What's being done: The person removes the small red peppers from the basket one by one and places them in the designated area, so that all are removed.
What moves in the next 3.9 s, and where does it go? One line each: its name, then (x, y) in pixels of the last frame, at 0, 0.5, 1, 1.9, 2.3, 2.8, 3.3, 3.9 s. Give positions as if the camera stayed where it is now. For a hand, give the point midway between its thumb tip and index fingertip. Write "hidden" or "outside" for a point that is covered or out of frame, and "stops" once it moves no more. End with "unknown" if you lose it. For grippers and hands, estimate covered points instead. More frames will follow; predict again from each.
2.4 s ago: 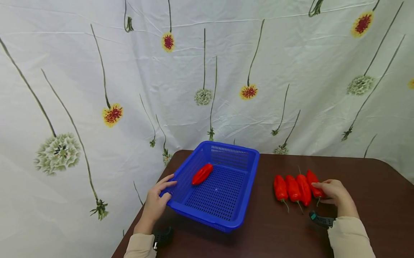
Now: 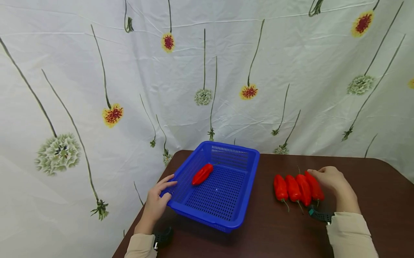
right hand: (304, 176) (272, 164) (252, 167) (219, 163) (211, 163) (203, 160) stops

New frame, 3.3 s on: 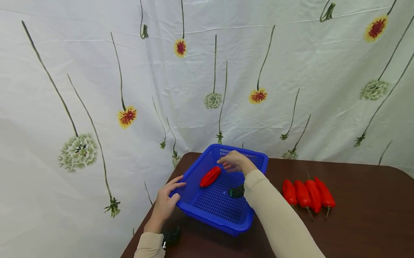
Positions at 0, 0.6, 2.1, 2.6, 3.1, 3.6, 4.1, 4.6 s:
right hand: (211, 161) (210, 164) (206, 172) (203, 173) (199, 174) (199, 173) (199, 171) (198, 166)

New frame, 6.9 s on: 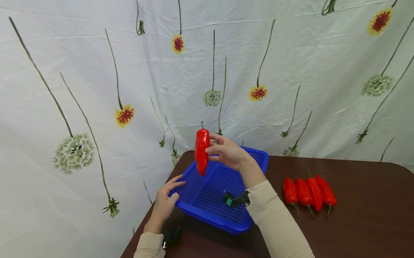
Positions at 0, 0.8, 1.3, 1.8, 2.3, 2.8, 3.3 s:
small red pepper: (202, 152) (218, 159) (229, 164) (246, 163) (256, 163) (273, 158) (281, 158)
right hand: (196, 142) (212, 149) (224, 153) (241, 153) (252, 151) (268, 149) (276, 148)

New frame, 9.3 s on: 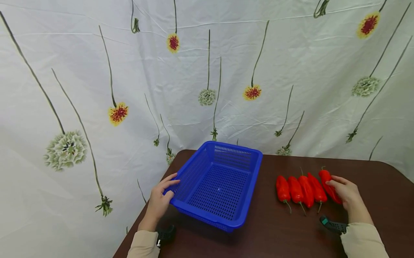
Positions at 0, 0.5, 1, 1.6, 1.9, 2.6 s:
right hand: (322, 177) (320, 178) (319, 180) (319, 181) (320, 181) (315, 171)

